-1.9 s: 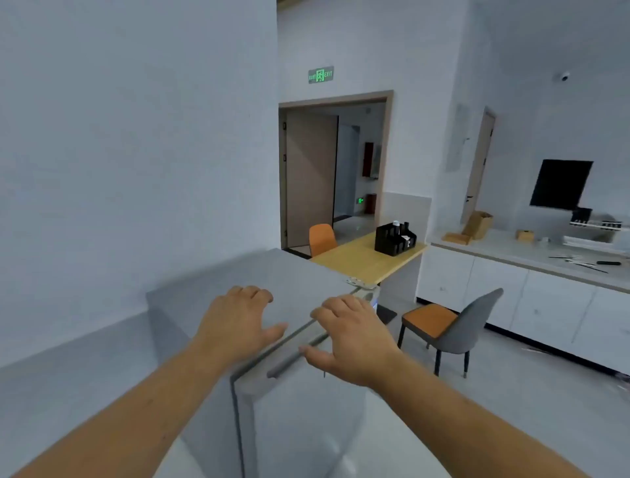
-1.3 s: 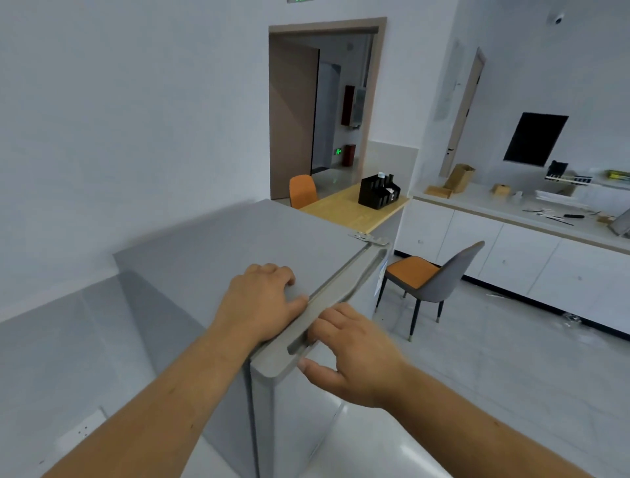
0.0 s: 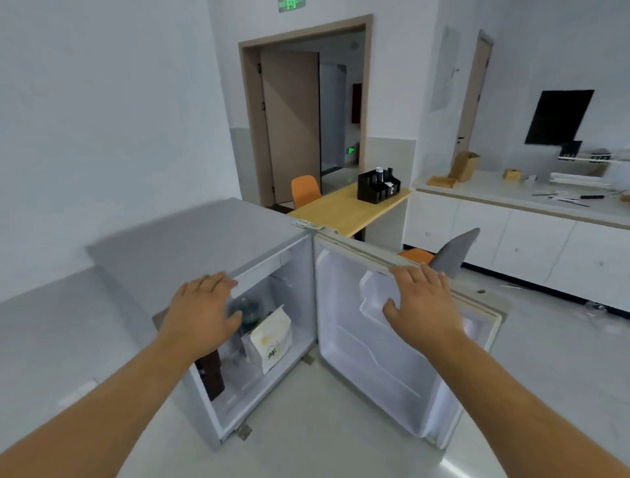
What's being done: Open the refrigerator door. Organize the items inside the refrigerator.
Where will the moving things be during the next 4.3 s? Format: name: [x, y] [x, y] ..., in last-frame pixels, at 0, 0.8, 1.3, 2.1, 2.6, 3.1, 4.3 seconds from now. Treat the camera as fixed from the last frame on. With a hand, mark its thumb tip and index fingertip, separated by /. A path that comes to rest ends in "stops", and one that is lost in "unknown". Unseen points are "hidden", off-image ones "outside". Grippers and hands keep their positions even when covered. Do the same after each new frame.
gray refrigerator door: [399, 340] [318, 283] stops
white carton with yellow label: [269, 339] [261, 318] [273, 307] [260, 300] stops
clear plastic shaker lid: [246, 313] [246, 313] [246, 313] [249, 313] [266, 359] hidden hidden
small clear plastic cup: hidden [227, 339] [227, 339] [227, 339] [227, 339] [227, 339] [253, 345]
left hand: [240, 313]/[233, 283] [265, 340]/[257, 335] [292, 349]/[284, 334] [240, 316]/[240, 311] [257, 363]/[253, 363] [244, 379]/[250, 379] [261, 343]/[247, 346]
right hand: [389, 299]/[394, 271] [258, 325]/[261, 331] [282, 303]/[282, 300] [266, 308]/[260, 303] [282, 353]/[279, 349] [247, 353]/[242, 338] [267, 347]/[266, 343]

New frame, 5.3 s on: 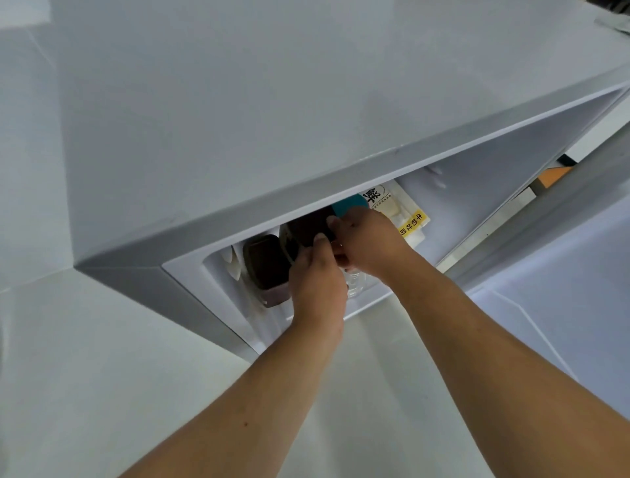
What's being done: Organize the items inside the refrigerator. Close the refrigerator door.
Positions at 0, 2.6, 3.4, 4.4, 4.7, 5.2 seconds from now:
clear plastic shaker lid: [356, 284] hidden [367, 299] outside [164, 428] [187, 386]
dark brown container: [310, 232] [328, 237] [316, 257] stops
dark brown container: [268, 268] [292, 258] [283, 270] stops
left hand: [322, 237]/[338, 242] [319, 306]/[302, 288] [365, 278]/[350, 286] [219, 441]/[227, 435] [170, 384]/[180, 387] [200, 359]/[203, 366]
right hand: [332, 217]/[338, 238] [329, 273]/[322, 252] [378, 270]/[378, 285] [256, 431]/[266, 431] [202, 385]/[220, 383] [206, 364]/[237, 358]

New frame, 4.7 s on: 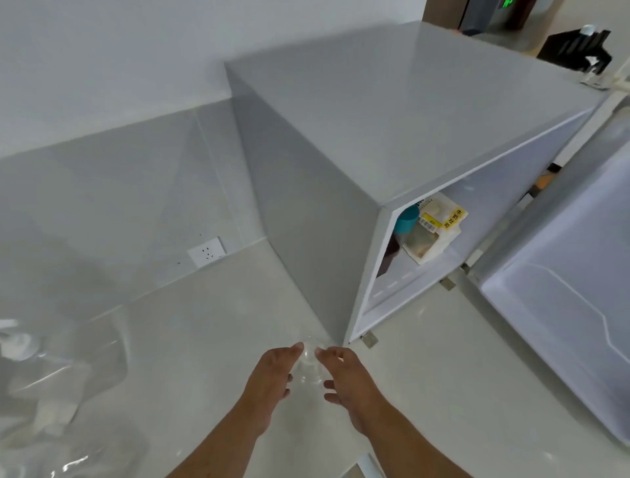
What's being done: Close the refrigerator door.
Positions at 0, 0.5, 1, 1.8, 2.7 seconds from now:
gray refrigerator door: [571, 281] [571, 281] [571, 281] [610, 306] [450, 263]
clear plastic shaker lid: [309, 369] [305, 350] [323, 360] hidden hidden
left hand: [300, 344]/[298, 353] [303, 335]/[300, 346] [437, 362]/[423, 344] [540, 154]/[500, 112] [512, 131]/[496, 126]
right hand: [318, 348]/[324, 351] [308, 340]/[323, 340] [447, 343]/[451, 330] outside [604, 250]/[563, 200]

